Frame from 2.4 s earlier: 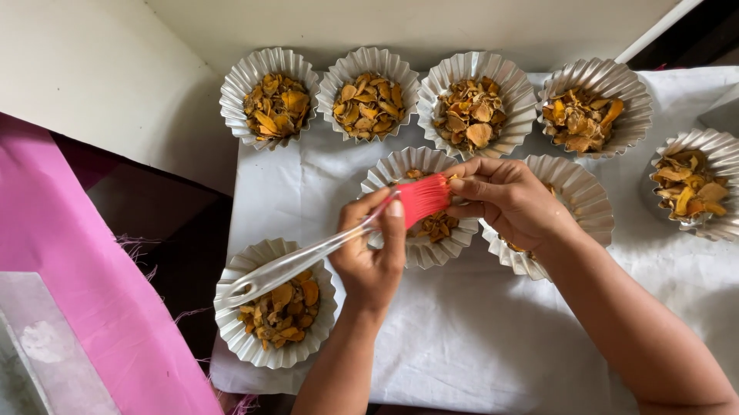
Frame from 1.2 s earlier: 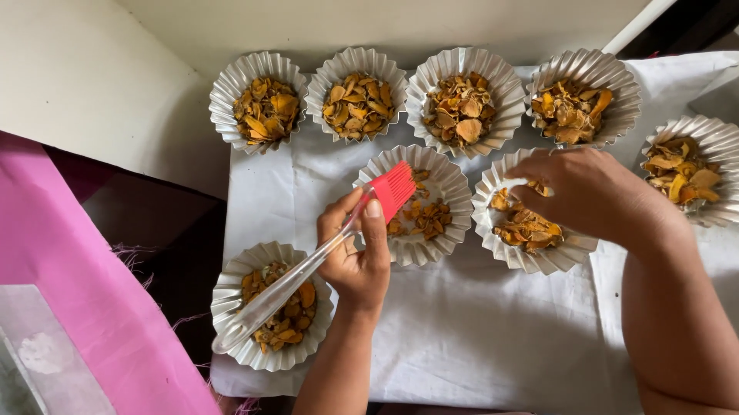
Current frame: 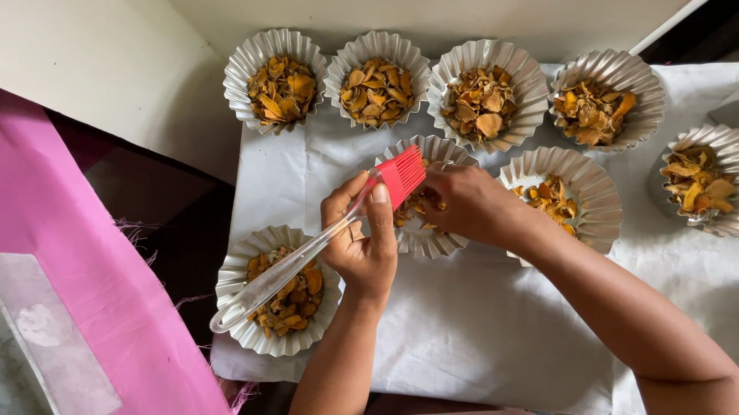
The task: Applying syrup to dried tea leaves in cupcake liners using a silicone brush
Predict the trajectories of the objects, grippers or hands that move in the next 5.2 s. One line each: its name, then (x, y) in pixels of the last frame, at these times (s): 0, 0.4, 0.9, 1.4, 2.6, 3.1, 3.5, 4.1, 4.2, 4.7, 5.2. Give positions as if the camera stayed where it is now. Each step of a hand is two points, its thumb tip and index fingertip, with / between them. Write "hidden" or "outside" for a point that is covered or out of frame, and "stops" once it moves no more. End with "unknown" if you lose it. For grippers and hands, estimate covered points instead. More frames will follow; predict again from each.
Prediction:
red silicone brush with clear handle: (323, 240) (372, 259) (356, 256) (351, 252) (352, 253) (344, 253) (340, 243) (422, 210) (413, 212) (358, 217) (495, 273)
pinch of dried orange slices: hidden (475, 190) (519, 198) hidden hidden hidden hidden hidden hidden hidden hidden
pinch of dried orange slices: hidden hidden hidden hidden (452, 189) (463, 174) (500, 181) hidden hidden hidden hidden
left hand: (380, 193)/(363, 174) (425, 212)/(412, 197) (411, 205)/(398, 187) (406, 199)/(393, 184) (410, 203)/(395, 187) (404, 206)/(392, 191) (399, 197)/(387, 183) (457, 204)/(452, 186) (450, 199)/(446, 183) (420, 188)/(410, 170) (489, 224)/(494, 214)
right hand: (421, 207)/(425, 196) (473, 201)/(465, 187) (533, 209)/(524, 192) (448, 223)/(446, 195) (455, 205)/(447, 187) (473, 184)/(463, 175) (518, 192)/(505, 182) (545, 205)/(542, 184) (547, 202)/(540, 183) (540, 189)/(524, 175) (503, 184)/(488, 166)

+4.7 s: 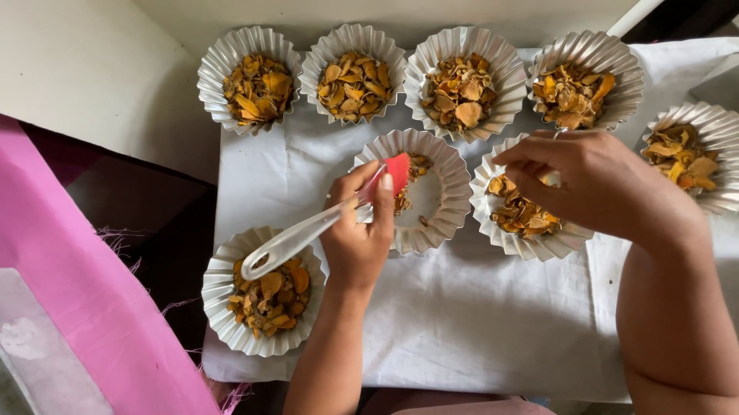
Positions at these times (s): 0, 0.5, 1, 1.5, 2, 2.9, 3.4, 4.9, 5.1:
red silicone brush with clear handle: (330, 216) (473, 265) (469, 283) (388, 320) (320, 280) (318, 245) (289, 245) (356, 241) (323, 248)
left hand: (392, 183)/(381, 165) (465, 216)/(468, 205) (468, 230)/(477, 217) (429, 269)/(424, 251) (372, 226)/(367, 209) (370, 196)/(358, 177) (338, 194)/(325, 179) (394, 196)/(389, 186) (371, 193)/(362, 178)
right hand: (513, 178)/(498, 164) (474, 174)/(458, 158) (442, 177)/(432, 165) (410, 216)/(394, 185) (424, 202)/(428, 191) (517, 191)/(510, 182) (425, 198)/(426, 160) (440, 167)/(434, 156) (493, 169)/(486, 161)

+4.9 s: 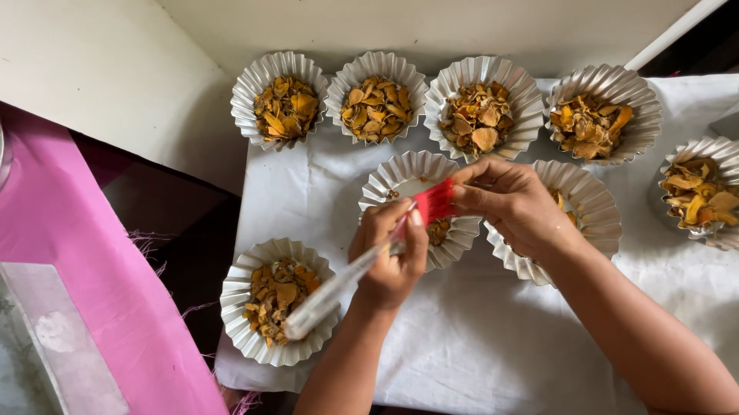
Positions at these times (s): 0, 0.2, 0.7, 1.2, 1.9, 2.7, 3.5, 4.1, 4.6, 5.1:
red silicone brush with clear handle: (372, 256) (340, 261) (304, 261) (310, 262) (328, 268) (332, 269) (343, 246) (418, 230) (379, 218) (295, 267)
left hand: (410, 215)/(406, 205) (389, 211)/(381, 196) (355, 211)/(346, 200) (358, 212)/(344, 198) (381, 220)/(369, 208) (380, 213)/(369, 198) (399, 207)/(392, 192) (436, 223)/(433, 211) (415, 212)/(413, 201) (347, 209)/(335, 192)
right hand: (456, 190)/(451, 178) (508, 194)/(502, 186) (476, 221)/(473, 206) (417, 234)/(405, 226) (433, 199)/(430, 191) (543, 204)/(535, 191) (455, 271)/(457, 243) (463, 272)/(468, 242) (456, 263)/(461, 240) (397, 241)/(393, 237)

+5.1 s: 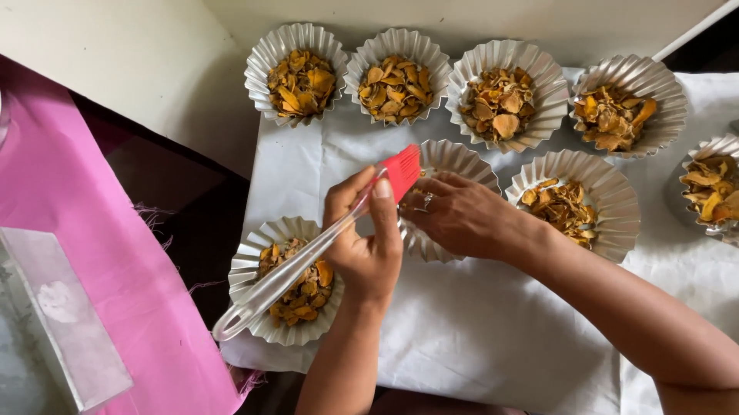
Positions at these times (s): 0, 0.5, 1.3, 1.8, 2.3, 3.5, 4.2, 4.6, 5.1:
red silicone brush with clear handle: (322, 242) (335, 234) (350, 229) (350, 236) (371, 234) (418, 197) (368, 211) (350, 226) (352, 223)
left hand: (379, 183)/(366, 166) (393, 182)/(383, 166) (407, 181)/(399, 166) (409, 186)/(399, 171) (428, 192)/(420, 177) (461, 188)/(455, 172) (430, 183)/(417, 163) (400, 171)/(382, 153) (406, 172)/(390, 156)
right hand: (415, 224)/(410, 219) (433, 207)/(433, 192) (458, 199)/(453, 201) (471, 186)/(467, 165) (472, 187)/(468, 171) (561, 181)/(554, 168) (528, 176)/(515, 162) (426, 205)/(430, 182) (449, 185)/(446, 179)

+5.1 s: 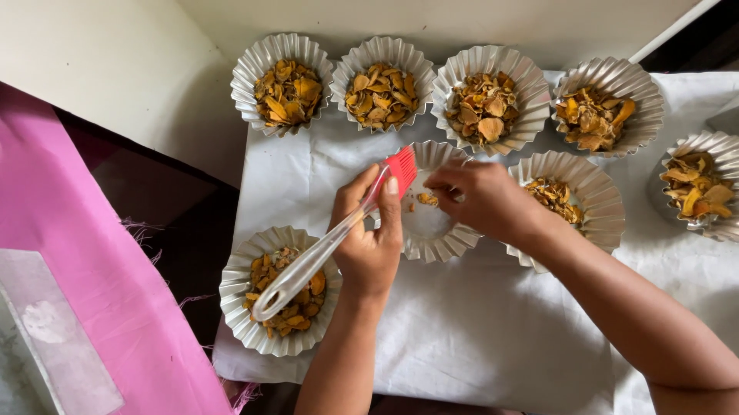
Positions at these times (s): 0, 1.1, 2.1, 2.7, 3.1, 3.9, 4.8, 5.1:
red silicone brush with clear handle: (338, 233) (362, 217) (354, 214) (358, 199) (352, 194) (341, 208) (333, 235) (353, 238)
left hand: (390, 181)/(374, 165) (421, 195)/(415, 177) (402, 186)/(394, 173) (387, 179)/(382, 169) (382, 180)/(371, 167) (373, 178)/(365, 164) (399, 200)/(389, 179) (418, 197)/(405, 178)
right hand: (436, 191)/(432, 185) (553, 187)/(539, 176) (465, 195)/(464, 185) (427, 200)/(429, 185) (401, 212)/(396, 191) (391, 205)/(402, 202) (473, 174)/(468, 171) (476, 172)/(471, 164)

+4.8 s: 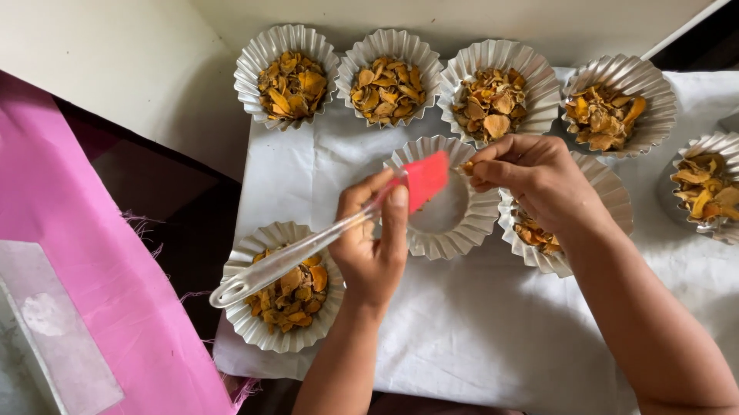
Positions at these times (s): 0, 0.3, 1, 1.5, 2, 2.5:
red silicone brush with clear handle: (335, 232) (355, 235) (338, 227) stops
left hand: (403, 196)/(393, 175) (422, 194)/(409, 175) (400, 185)/(388, 168) (393, 182)/(379, 165) stops
right hand: (477, 171)/(472, 168) (481, 169)/(476, 162) (529, 175)/(538, 181) (432, 207)/(442, 212) (527, 164)/(526, 172) (491, 235)/(507, 210)

